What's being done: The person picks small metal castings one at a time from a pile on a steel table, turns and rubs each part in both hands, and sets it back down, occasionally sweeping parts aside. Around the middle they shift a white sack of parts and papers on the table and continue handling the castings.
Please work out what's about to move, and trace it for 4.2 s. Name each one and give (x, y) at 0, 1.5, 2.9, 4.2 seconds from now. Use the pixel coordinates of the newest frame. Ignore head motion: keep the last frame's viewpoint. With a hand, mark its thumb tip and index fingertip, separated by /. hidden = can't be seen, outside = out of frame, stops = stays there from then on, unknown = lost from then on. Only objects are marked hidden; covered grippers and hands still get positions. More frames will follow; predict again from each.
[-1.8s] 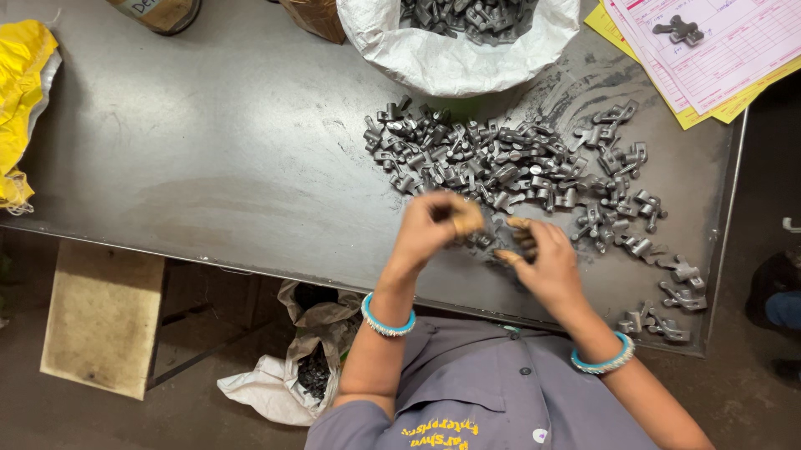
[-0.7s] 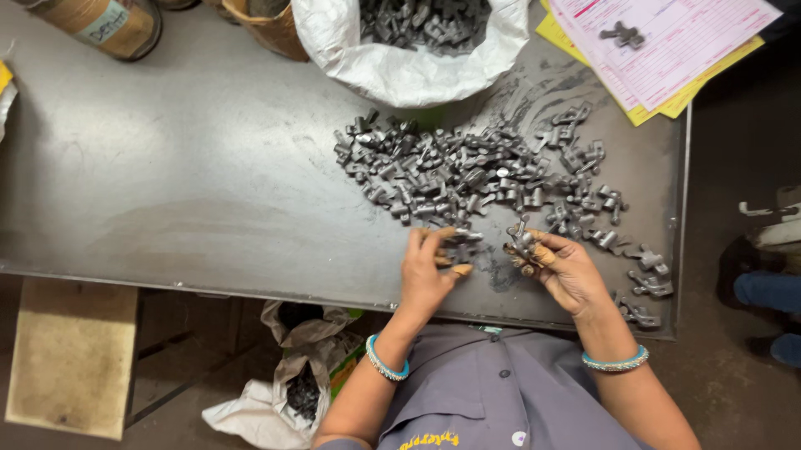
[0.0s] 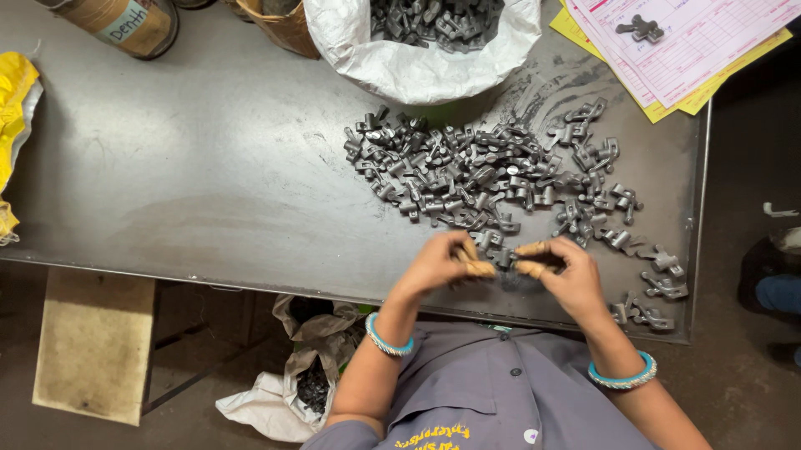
small grey metal casting: (502, 259) (324, 284) hidden hidden
left hand: (478, 264)/(471, 258) (312, 286)/(309, 287) (238, 269)/(223, 272) (457, 259)/(444, 210)
right hand: (524, 267)/(523, 251) (514, 262)/(510, 239) (533, 248)/(539, 230) (496, 266)/(502, 246)

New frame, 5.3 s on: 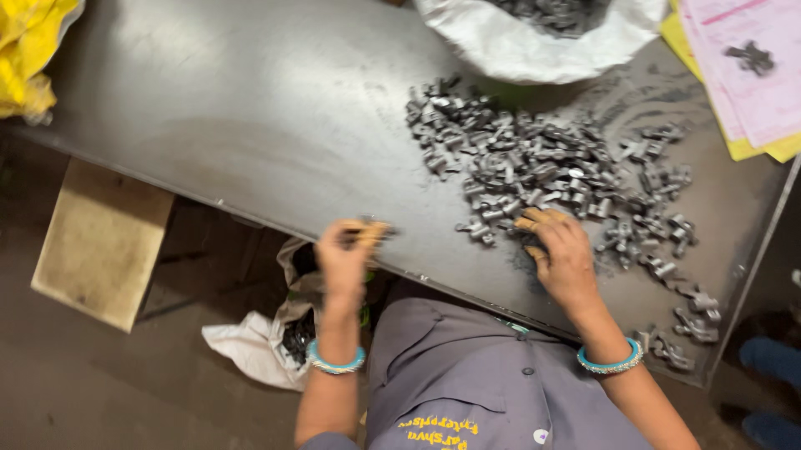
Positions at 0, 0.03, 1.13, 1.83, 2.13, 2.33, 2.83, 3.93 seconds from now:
small grey metal casting: (382, 233) (359, 234) hidden hidden hidden hidden hidden hidden
small grey metal casting: hidden hidden (531, 251) (504, 269) (336, 253) (246, 306) hidden hidden
left hand: (376, 232)/(365, 234) (351, 233)/(341, 234) (317, 245)/(305, 246) (480, 272)/(491, 254) (331, 264)/(323, 255) (245, 304)/(234, 306) (231, 323)/(210, 331) (500, 253)/(507, 240)
right hand: (528, 250)/(527, 226) (527, 248)/(525, 224) (541, 262)/(549, 240) (512, 280)/(516, 250) (485, 255)/(492, 217) (493, 248)/(500, 229) (506, 243)/(517, 226) (553, 245)/(542, 234)

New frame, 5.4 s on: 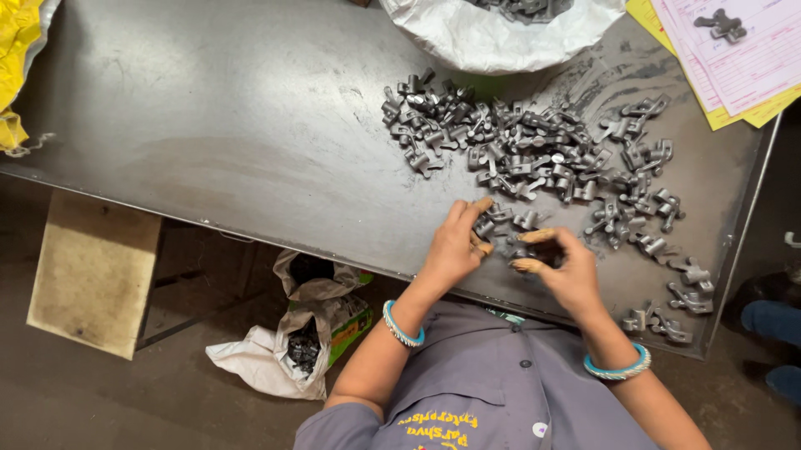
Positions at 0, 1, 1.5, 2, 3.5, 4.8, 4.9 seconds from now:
small grey metal casting: hidden (541, 228) (544, 227) (526, 237) hidden hidden hidden
left hand: (488, 248)/(491, 200) (487, 130)/(485, 106) (503, 235)/(501, 206) (507, 245)/(506, 232) (508, 244)/(506, 217) (502, 240)/(505, 218) (498, 240)/(505, 219)
right hand: (519, 261)/(529, 240) (532, 241)/(549, 214) (556, 240)/(571, 211) (543, 242)/(534, 228) (555, 249)/(565, 227) (557, 235)/(554, 214) (556, 233)/(553, 217)

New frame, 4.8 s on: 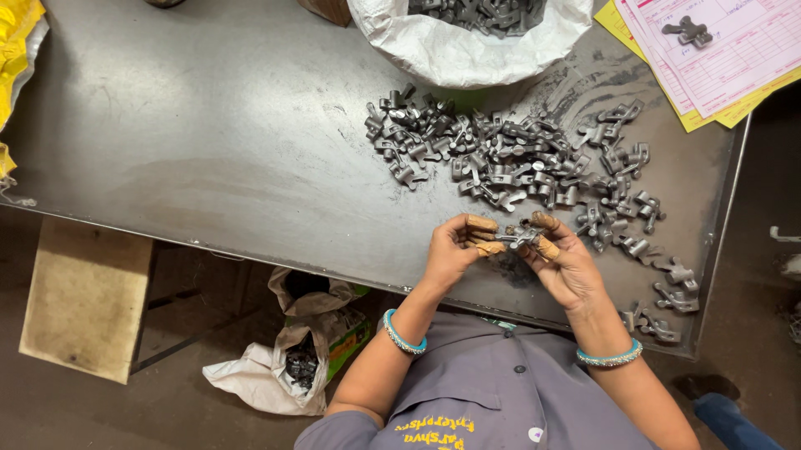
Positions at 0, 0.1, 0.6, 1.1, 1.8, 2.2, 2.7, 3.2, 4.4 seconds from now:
small grey metal casting: hidden hidden hidden hidden hidden hidden hidden (492, 216) (517, 239)
left hand: (490, 247)/(492, 226) (486, 248)/(492, 226) (495, 229)/(488, 221) (475, 189)/(481, 157) (496, 242)/(494, 218) (494, 244)/(498, 229) (469, 177)/(465, 173) (477, 218)/(471, 206) (494, 231)/(495, 231)
right hand: (543, 240)/(540, 220) (542, 239)/(538, 223) (516, 234)/(511, 224) (503, 190)/(498, 166) (536, 249)/(547, 231) (548, 239)/(540, 232) (510, 241)/(515, 218) (515, 252)/(505, 236) (545, 237)/(543, 221)

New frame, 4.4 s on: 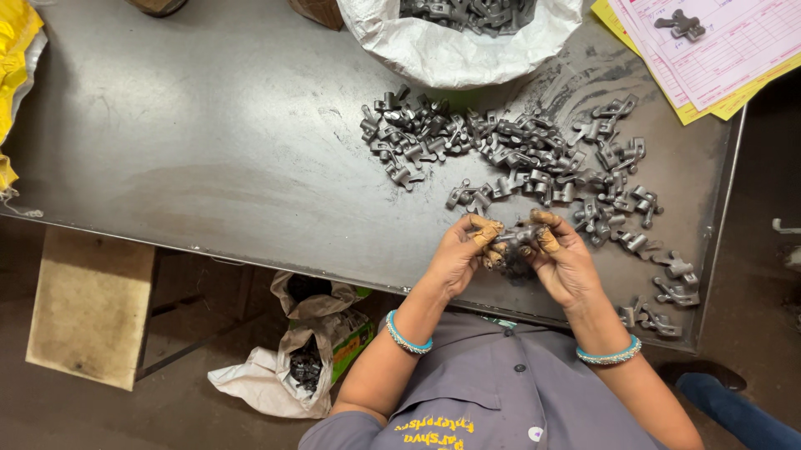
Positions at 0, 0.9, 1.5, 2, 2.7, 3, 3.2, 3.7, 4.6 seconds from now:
small grey metal casting: hidden hidden hidden (532, 216) (489, 235) (328, 251) (245, 319) hidden hidden
left hand: (492, 229)/(493, 229) (487, 201)/(482, 188) (462, 196)/(463, 167) (479, 228)/(480, 200) (469, 236)/(467, 225) (317, 259)/(308, 256) (235, 319)/(228, 323) (225, 407)/(224, 421) (498, 237)/(500, 210)
right hand: (544, 234)/(541, 218) (547, 209)/(521, 209) (506, 199)/(492, 183) (554, 217)/(557, 196) (510, 241)/(505, 225) (505, 225)/(500, 202) (528, 222)/(494, 203) unknown

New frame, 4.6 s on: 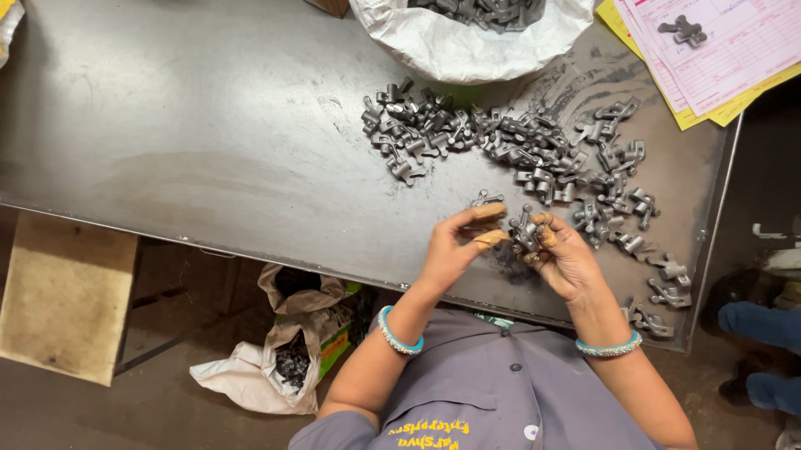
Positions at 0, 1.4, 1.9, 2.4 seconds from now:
small grey metal casting: hidden (513, 212) (511, 225) (504, 239)
left hand: (495, 237)/(497, 211) (445, 222)/(429, 162) (492, 236)/(492, 212) (485, 245)/(478, 225)
right hand: (544, 228)/(536, 223) (513, 226)/(523, 198) (530, 225)/(526, 220) (523, 235)/(518, 227)

